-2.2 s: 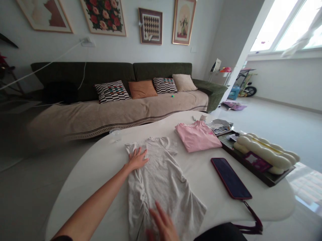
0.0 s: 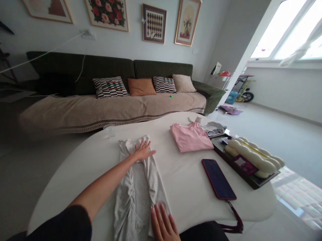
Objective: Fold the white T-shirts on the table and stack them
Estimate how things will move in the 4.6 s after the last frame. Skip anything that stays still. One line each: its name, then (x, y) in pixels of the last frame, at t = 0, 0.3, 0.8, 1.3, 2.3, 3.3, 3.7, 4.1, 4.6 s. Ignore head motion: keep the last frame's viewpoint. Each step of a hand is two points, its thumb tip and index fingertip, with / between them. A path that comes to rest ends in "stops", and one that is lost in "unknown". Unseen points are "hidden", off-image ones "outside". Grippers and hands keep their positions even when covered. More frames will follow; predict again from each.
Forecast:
white T-shirt with blue print: (139, 187) (139, 188) (139, 192) (121, 239) (135, 193) (138, 195) (131, 222) (125, 236) (123, 238)
left hand: (155, 152)/(151, 142) (136, 234)/(147, 212) outside outside (130, 173)/(131, 162) (132, 188)/(131, 174) (106, 208)/(116, 193) outside/(104, 230) outside
right hand: (159, 226)/(151, 210) (164, 230)/(151, 211) outside/(147, 226) outside (142, 173)/(144, 161) (129, 237)/(129, 209) outside/(131, 233) outside (146, 233)/(141, 232)

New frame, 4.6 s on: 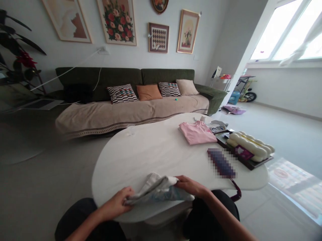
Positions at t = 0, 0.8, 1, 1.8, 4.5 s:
white T-shirt with blue print: (158, 191) (159, 177) (159, 180) (160, 181) (199, 126)
left hand: (132, 206)/(138, 200) (137, 188)/(133, 187) (145, 197)/(142, 194) (159, 203)/(157, 193) (189, 128)/(183, 122)
right hand: (175, 185)/(170, 186) (180, 168)/(178, 166) (172, 168)/(172, 163) (174, 170)/(177, 166) (207, 125)/(207, 121)

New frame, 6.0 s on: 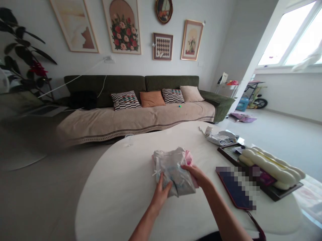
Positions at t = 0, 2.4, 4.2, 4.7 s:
white T-shirt with plain back: hidden outside (180, 192) (179, 185)
right hand: (179, 165)/(178, 169) (262, 195)/(265, 184) (232, 222)/(226, 219) (197, 156)/(199, 154)

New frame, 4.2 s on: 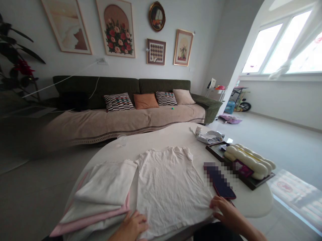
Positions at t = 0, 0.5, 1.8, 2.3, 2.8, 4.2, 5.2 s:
white T-shirt with plain back: (170, 187) (169, 182) (169, 180) (166, 181) (168, 176) (167, 188) (171, 185)
left hand: (143, 235)/(150, 230) (147, 157)/(145, 151) (133, 151)/(131, 152) (152, 156)/(153, 153) (156, 160)/(155, 152) (145, 239)/(148, 215) (137, 157)/(135, 155)
right hand: (216, 211)/(211, 209) (187, 154)/(189, 152) (193, 153)/(195, 152) (174, 153)/(175, 149) (159, 178)/(161, 166) (197, 201)/(200, 188) (137, 239)/(137, 235)

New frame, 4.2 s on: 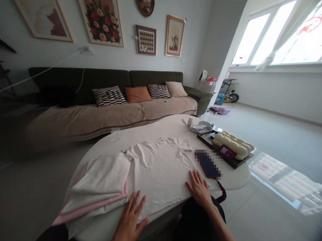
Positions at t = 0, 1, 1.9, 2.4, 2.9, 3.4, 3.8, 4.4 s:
white T-shirt with plain back: (162, 174) (166, 172) (162, 169) (172, 168) (168, 169) (170, 169) (168, 173) (165, 175)
left hand: (144, 218)/(146, 198) (132, 149)/(130, 147) (125, 148)/(124, 149) (152, 137)/(151, 138) (141, 147)/(140, 146) (143, 147)/(142, 143) (153, 160)/(150, 153) (183, 153)/(181, 149)
right hand: (188, 183)/(192, 172) (137, 219)/(137, 216) (151, 208)/(148, 211) (176, 194)/(174, 198) unknown

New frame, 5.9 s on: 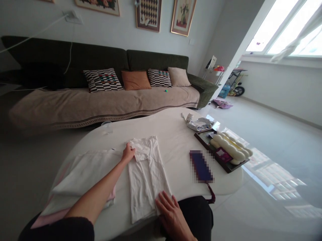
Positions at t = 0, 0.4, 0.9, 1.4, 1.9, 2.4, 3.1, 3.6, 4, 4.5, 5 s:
white T-shirt with plain back: (147, 177) (146, 175) (145, 175) (142, 183) (145, 180) (144, 178) (144, 178) stops
left hand: (138, 144)/(137, 141) (145, 222)/(153, 205) (136, 216)/(144, 216) (119, 234)/(127, 232) (135, 212)/(140, 193) (134, 214)/(140, 193) (133, 216)/(140, 193) (136, 211)/(140, 193) (146, 211)/(150, 193) (148, 217)/(152, 197) outside/(134, 213)
right hand: (165, 216)/(155, 200) (159, 203)/(157, 187) (160, 205)/(156, 198) (152, 212)/(153, 207) (149, 150)/(150, 146) (151, 143)/(153, 139) (139, 146)/(141, 142) (151, 200)/(148, 197) (159, 167)/(162, 164) (149, 170)/(149, 159) (152, 228)/(150, 203)

